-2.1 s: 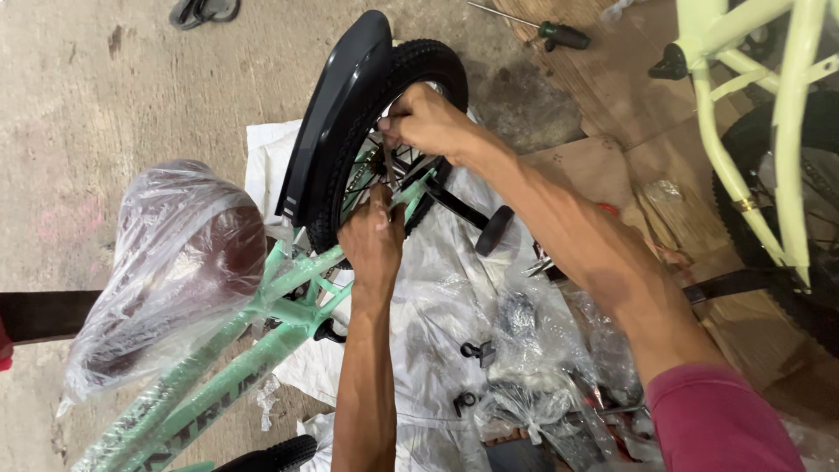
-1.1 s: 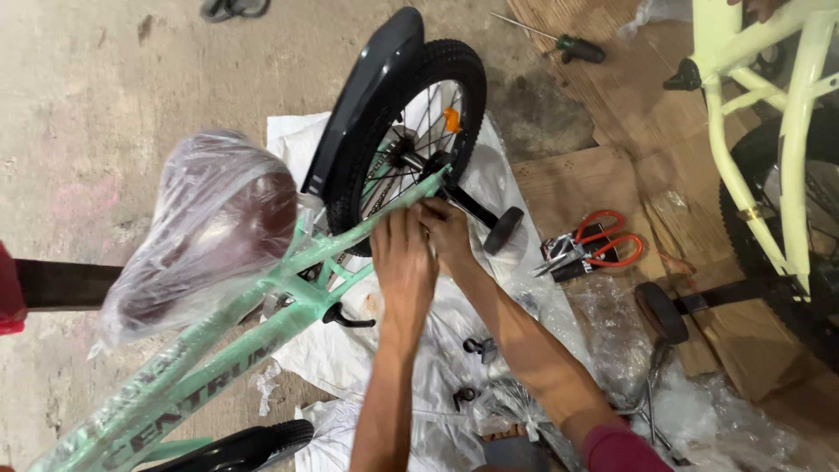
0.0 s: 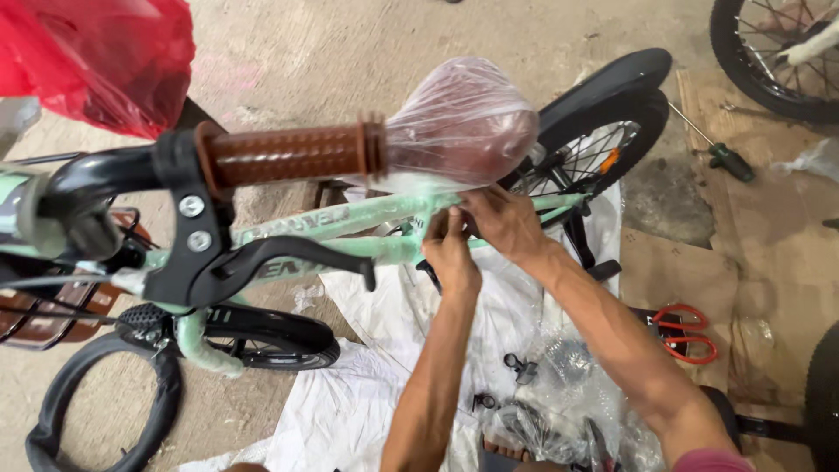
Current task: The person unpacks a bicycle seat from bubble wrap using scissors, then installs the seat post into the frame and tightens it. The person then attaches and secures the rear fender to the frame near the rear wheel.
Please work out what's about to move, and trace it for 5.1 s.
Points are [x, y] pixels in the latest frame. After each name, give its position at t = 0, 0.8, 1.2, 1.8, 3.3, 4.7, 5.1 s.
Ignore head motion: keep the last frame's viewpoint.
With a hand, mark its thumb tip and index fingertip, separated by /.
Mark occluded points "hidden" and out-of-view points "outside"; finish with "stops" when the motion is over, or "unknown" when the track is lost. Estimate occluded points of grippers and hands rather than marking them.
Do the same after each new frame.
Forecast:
left hand: [452, 207]/[462, 208] [451, 203]/[450, 192] [457, 202]/[459, 191] [462, 210]/[462, 206] [464, 219]/[459, 206] [455, 198]/[461, 186] [436, 254]/[442, 240]
right hand: [464, 212]/[462, 188] [459, 201]/[459, 186] [464, 201]/[466, 182] [488, 216]/[495, 202] [503, 220]/[501, 212] [447, 230]/[438, 199] [462, 261]/[448, 249]

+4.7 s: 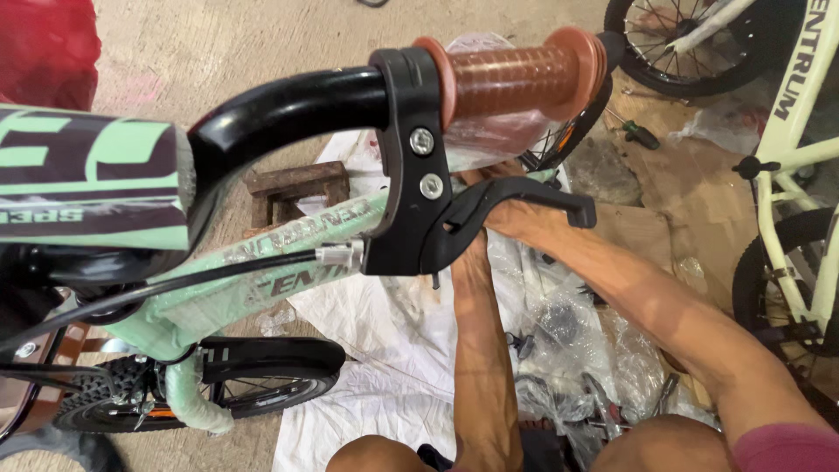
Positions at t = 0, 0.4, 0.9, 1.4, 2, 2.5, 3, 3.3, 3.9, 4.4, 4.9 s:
left hand: [444, 182]/[447, 170] [428, 243]/[431, 228] [420, 261]/[416, 254] [427, 256]/[421, 249] [429, 262]/[420, 253] [426, 264]/[426, 254] [470, 214]/[465, 201] [467, 195]/[462, 184] [464, 175]/[464, 167] [447, 191]/[458, 177] [455, 190]/[465, 175]
right hand: [458, 208]/[447, 178] [468, 241]/[453, 230] [428, 264]/[415, 252] [389, 249]/[386, 236] [416, 268]/[406, 254] [412, 285]/[404, 257] [506, 235]/[476, 210] [502, 188]/[495, 182] [479, 189]/[476, 187] [484, 192]/[475, 187] [511, 185]/[492, 172]

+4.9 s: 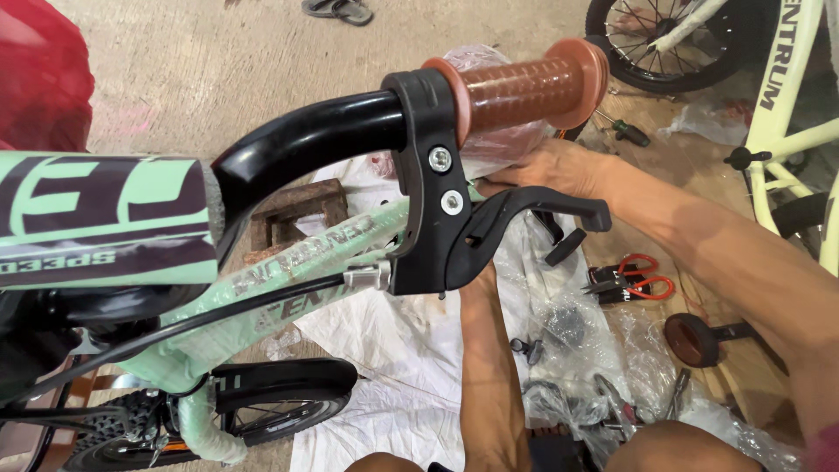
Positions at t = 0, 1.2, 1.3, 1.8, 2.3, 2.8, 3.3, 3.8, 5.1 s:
left hand: [450, 199]/[459, 183] [436, 276]/[440, 251] [435, 285]/[440, 262] [432, 265]/[454, 261] [502, 231]/[518, 212] [517, 233]/[513, 222] [473, 212]/[475, 217] [492, 214]/[490, 213] [526, 275]/[527, 264]
right hand: [506, 191]/[486, 179] [434, 273]/[427, 263] [439, 279]/[431, 268] [459, 299]/[459, 293] [490, 239]/[487, 212] [466, 211]/[460, 198] [485, 235]/[470, 219] [508, 418]/[474, 403] [564, 268]/[553, 253]

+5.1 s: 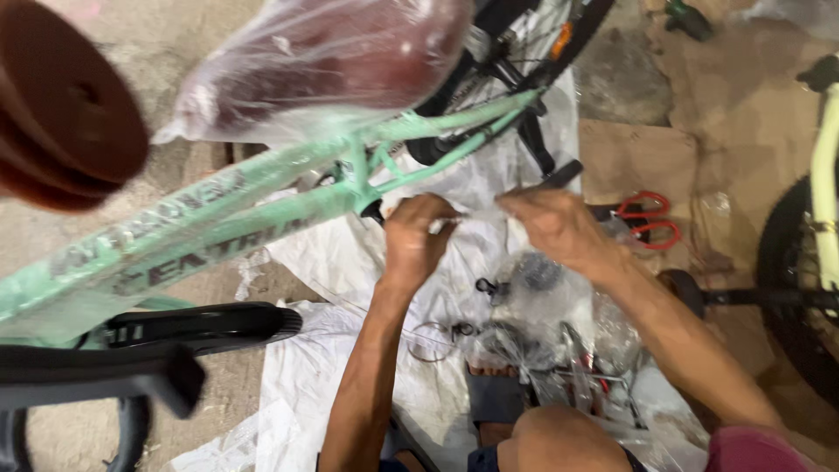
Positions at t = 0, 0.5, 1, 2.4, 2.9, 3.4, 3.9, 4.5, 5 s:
clear plastic strip: [480, 214] [441, 152] hidden hidden hidden hidden hidden hidden hidden
left hand: [462, 221]/[460, 212] [447, 196]/[444, 183] [438, 167]/[436, 165] [392, 215]/[376, 195] [409, 222]/[406, 185] [378, 208]/[384, 184] [388, 210]/[388, 191] [393, 196]/[395, 182] [405, 210]/[402, 185]
right hand: [505, 217]/[493, 199] [465, 167]/[449, 148] [464, 165]/[445, 144] [418, 175]/[414, 163] [429, 161]/[422, 153] [422, 175]/[425, 162] [424, 172]/[423, 160] [440, 167]/[423, 154] [424, 174]/[421, 162]

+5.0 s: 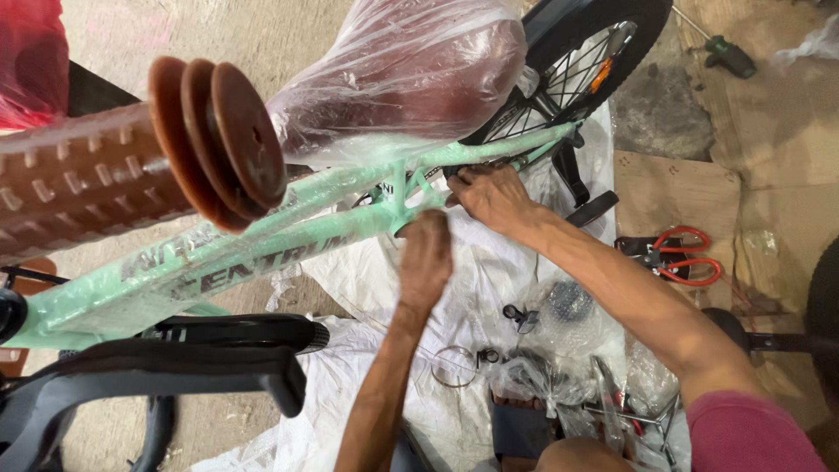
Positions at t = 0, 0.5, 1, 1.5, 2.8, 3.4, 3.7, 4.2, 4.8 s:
clear plastic strip: hidden hidden hidden hidden hidden hidden [501, 175] [509, 175] [573, 186]
left hand: [439, 232]/[437, 206] [446, 228]/[444, 199] [443, 212]/[445, 195] [441, 212]/[449, 200] [455, 202]/[454, 196] [458, 200]/[457, 183] [490, 193]/[487, 181] [495, 211]/[495, 198] [498, 209]/[499, 194]
right hand: [459, 197]/[457, 186] [462, 183]/[455, 176] [466, 188]/[461, 181] [478, 225]/[478, 217] [507, 176]/[499, 175] [546, 148]/[508, 145] [554, 152]/[506, 146] [527, 194]/[503, 182] [636, 244]/[633, 241]

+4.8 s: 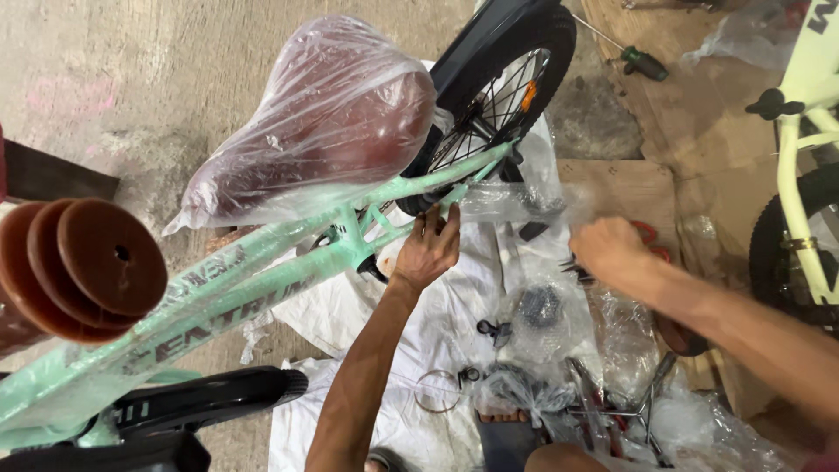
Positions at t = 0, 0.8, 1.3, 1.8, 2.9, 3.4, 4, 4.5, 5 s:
red-handled scissors: [650, 243] [650, 243] [650, 243] [617, 276] [493, 207] [567, 260] [613, 256] stops
clear plastic strip: [514, 203] [464, 214] [502, 244] [501, 218] [464, 219] [495, 239] hidden hidden hidden
left hand: [448, 235]/[446, 220] [456, 241]/[450, 237] [448, 216]/[449, 211] [456, 208]/[452, 204] [485, 227]/[446, 216] [478, 239]/[448, 213] [467, 242]/[447, 213] [439, 228]/[446, 215] [435, 236]/[431, 224]
right hand: [581, 248]/[579, 245] [474, 232]/[468, 218] [570, 283]/[565, 267] [615, 281]/[625, 257] [489, 243]/[491, 174] [561, 255]/[570, 238] [484, 187]/[486, 195] [480, 190]/[478, 196] [446, 199]/[446, 208]

